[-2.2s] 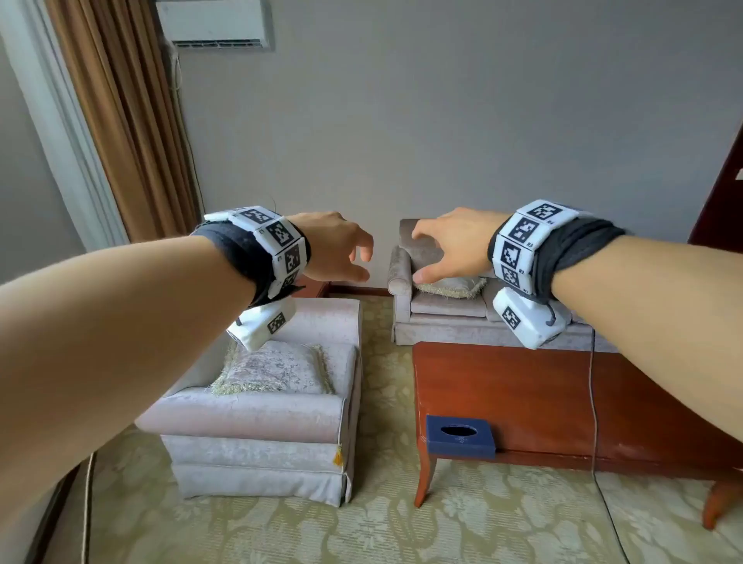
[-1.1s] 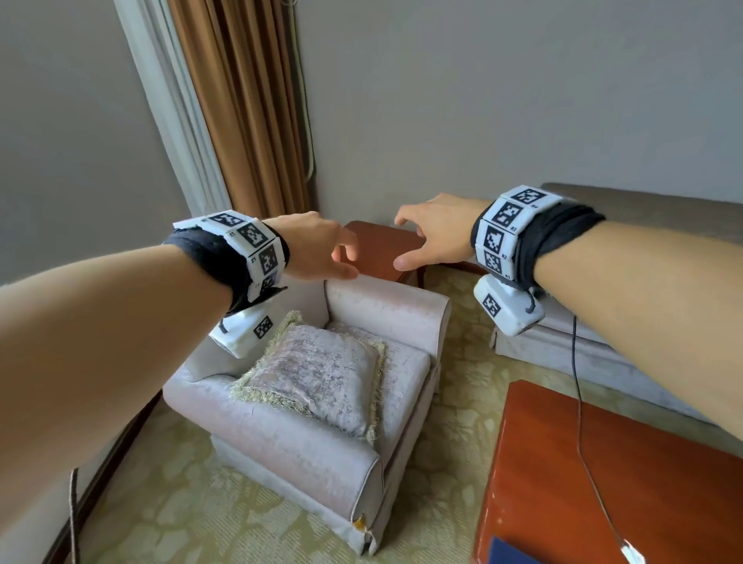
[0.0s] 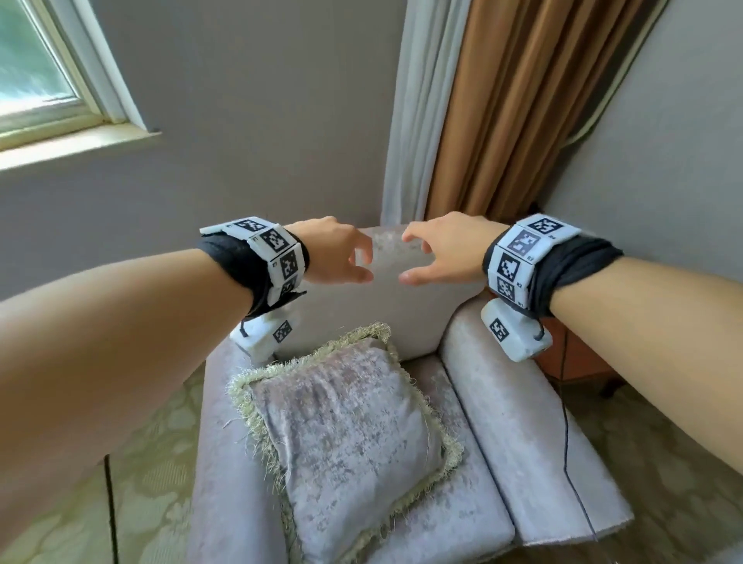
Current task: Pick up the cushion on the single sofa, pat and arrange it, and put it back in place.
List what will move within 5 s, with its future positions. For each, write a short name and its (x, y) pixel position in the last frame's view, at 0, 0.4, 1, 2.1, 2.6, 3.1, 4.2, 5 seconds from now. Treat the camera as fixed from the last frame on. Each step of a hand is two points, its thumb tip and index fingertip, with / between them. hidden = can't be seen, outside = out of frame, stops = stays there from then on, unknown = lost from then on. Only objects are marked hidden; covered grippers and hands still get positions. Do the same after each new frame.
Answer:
fringed velvet cushion: (346, 440) (346, 440) (346, 440) (345, 415) (350, 410) (364, 366) (382, 333) (436, 320)
left hand: (377, 273)/(373, 263) (376, 317)/(367, 311) (343, 369)/(331, 366) (326, 428)/(285, 419) (339, 431)/(292, 413) (347, 400)/(298, 380) (348, 365)/(309, 345) (554, 331)/(553, 310)
right hand: (397, 275)/(406, 238) (394, 307)/(391, 278) (364, 361)/(363, 339) (381, 390)/(382, 364) (382, 391)/(382, 364) (405, 366)/(410, 332) (414, 344)/(430, 319) (580, 344)/(581, 332)

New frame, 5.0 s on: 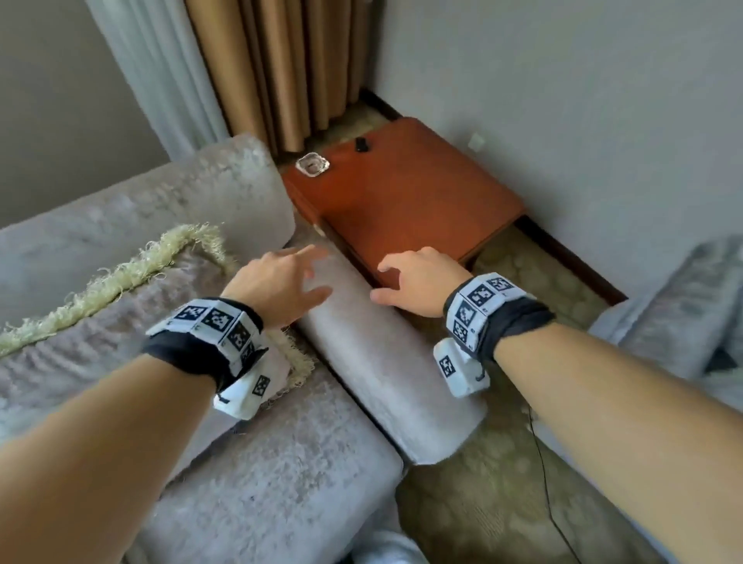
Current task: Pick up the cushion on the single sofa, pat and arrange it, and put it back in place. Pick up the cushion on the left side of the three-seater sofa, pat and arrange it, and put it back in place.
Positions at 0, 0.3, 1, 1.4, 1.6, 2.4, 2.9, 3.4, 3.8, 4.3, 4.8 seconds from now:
left hand: (331, 289)/(329, 254) (595, 243)/(595, 213) outside outside outside outside outside outside outside outside outside
right hand: (369, 292)/(378, 267) (635, 267)/(633, 246) outside outside outside outside outside outside outside outside outside

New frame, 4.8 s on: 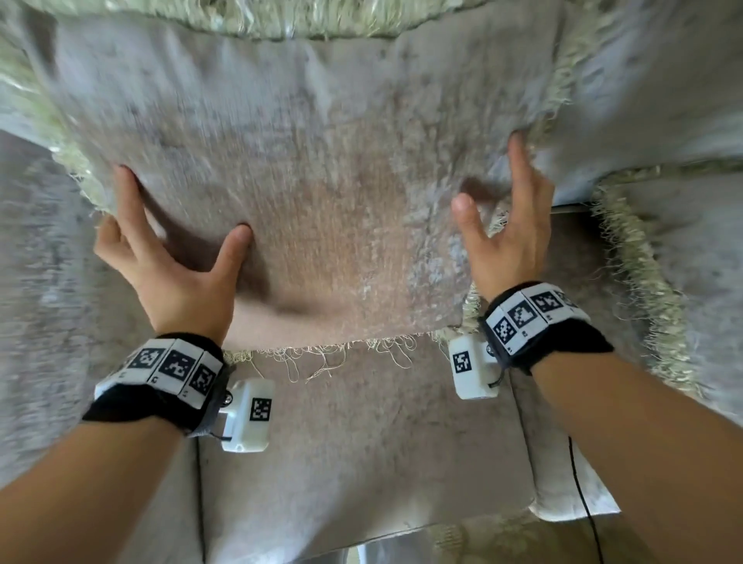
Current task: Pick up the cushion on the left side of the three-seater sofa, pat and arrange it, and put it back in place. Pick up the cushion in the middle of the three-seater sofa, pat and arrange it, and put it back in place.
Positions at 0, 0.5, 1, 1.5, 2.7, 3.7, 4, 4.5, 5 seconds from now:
fringed velvet cushion: (331, 186) (531, 244) stops
fringed velvet cushion: (691, 273) (691, 273) (691, 273) (691, 273) (694, 299) (741, 133) (696, 137) (695, 149) (673, 145)
left hand: (241, 237)/(124, 183) (704, 270)/(663, 198) outside outside outside/(702, 228) outside outside/(700, 135) outside/(704, 138) outside
right hand: (462, 194)/(517, 143) outside unknown

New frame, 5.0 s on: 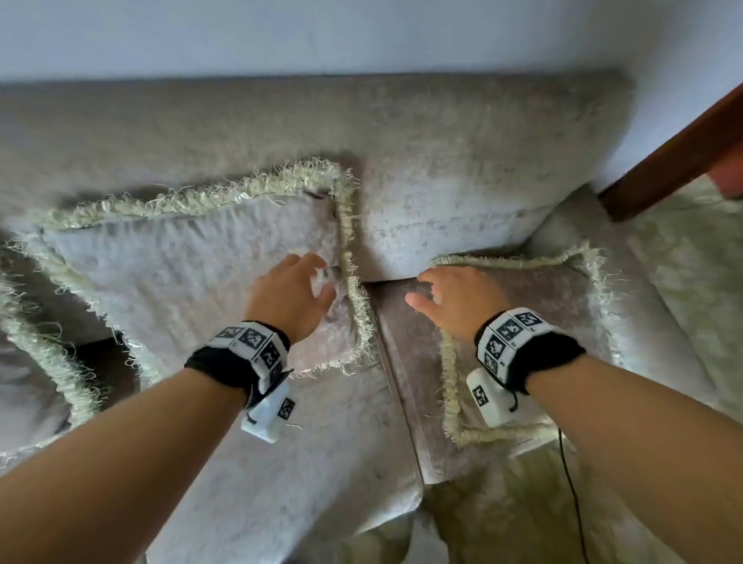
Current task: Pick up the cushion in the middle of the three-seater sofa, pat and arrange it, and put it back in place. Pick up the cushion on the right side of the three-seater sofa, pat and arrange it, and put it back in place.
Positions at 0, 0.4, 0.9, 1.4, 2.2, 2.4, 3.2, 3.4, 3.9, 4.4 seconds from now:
fringed velvet cushion: (528, 343) (528, 343) (528, 343) (528, 343) (518, 341) (519, 341) (517, 217) (506, 221) (513, 224) (534, 225)
left hand: (334, 281)/(328, 265) (554, 329)/(529, 295) (694, 362)/(674, 331) (560, 285)/(543, 274) (508, 322)/(475, 292) (509, 321)/(478, 291) (505, 250)/(454, 228) (488, 256)/(445, 232) (476, 244)/(448, 232) (550, 229)/(526, 218)
right hand: (408, 294)/(420, 284) (634, 345)/(626, 320) outside (635, 279)/(625, 276) (573, 311)/(580, 294) (576, 303)/(576, 294) (591, 212)/(596, 202) (566, 221)/(577, 209) (569, 224)/(574, 216) (620, 206)/(609, 195)

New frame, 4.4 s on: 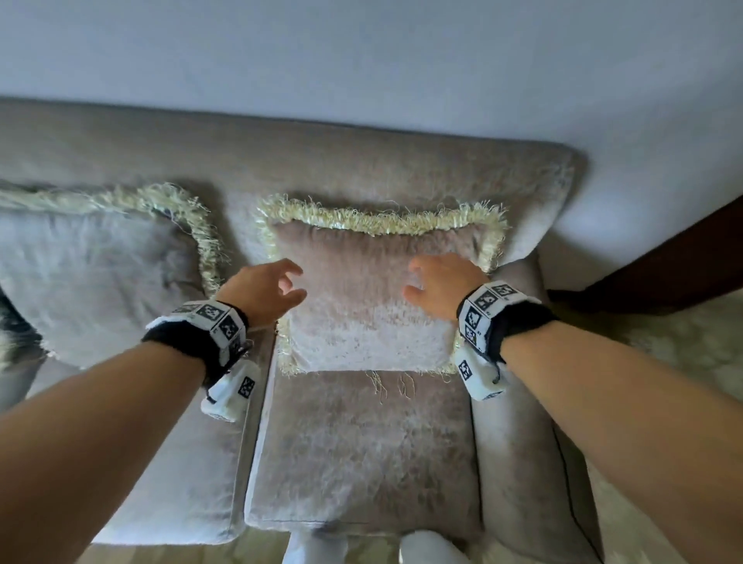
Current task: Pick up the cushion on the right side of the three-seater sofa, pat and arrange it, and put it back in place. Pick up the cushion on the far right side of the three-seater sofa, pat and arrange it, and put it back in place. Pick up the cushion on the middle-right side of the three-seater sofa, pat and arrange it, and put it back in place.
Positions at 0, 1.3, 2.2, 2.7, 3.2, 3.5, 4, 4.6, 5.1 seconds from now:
fringed velvet cushion: (374, 293) (374, 293) (374, 293) (378, 281) (370, 278) (373, 270) (379, 268) (397, 275) (397, 275)

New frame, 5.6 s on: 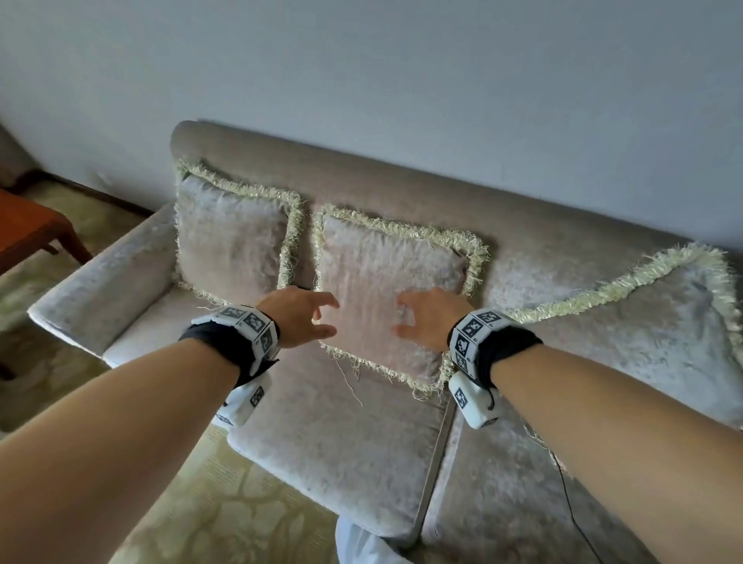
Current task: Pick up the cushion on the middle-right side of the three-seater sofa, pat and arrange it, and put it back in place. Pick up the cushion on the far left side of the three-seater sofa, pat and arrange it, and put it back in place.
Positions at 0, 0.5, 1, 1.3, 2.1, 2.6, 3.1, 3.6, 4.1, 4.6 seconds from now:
fringed velvet cushion: (389, 297) (389, 297) (388, 288) (392, 285) (391, 267) (390, 269) (391, 279) stops
left hand: (337, 328)/(340, 305) (355, 269)/(355, 255) (345, 289)/(338, 259) (346, 292)/(332, 258) (351, 298)/(332, 279) (351, 291)/(333, 286) (294, 247)/(291, 246) (148, 209)/(151, 203) (37, 189)/(48, 185) (102, 181)/(112, 178)
right hand: (392, 323)/(399, 298) (396, 277)/(412, 260) (418, 302)/(447, 285) (421, 297)/(452, 290) (403, 251)/(423, 225) (408, 260)/(430, 238) (359, 259)/(371, 255) (216, 205)/(240, 200) (105, 184)/(139, 179) (159, 190)/(183, 188)

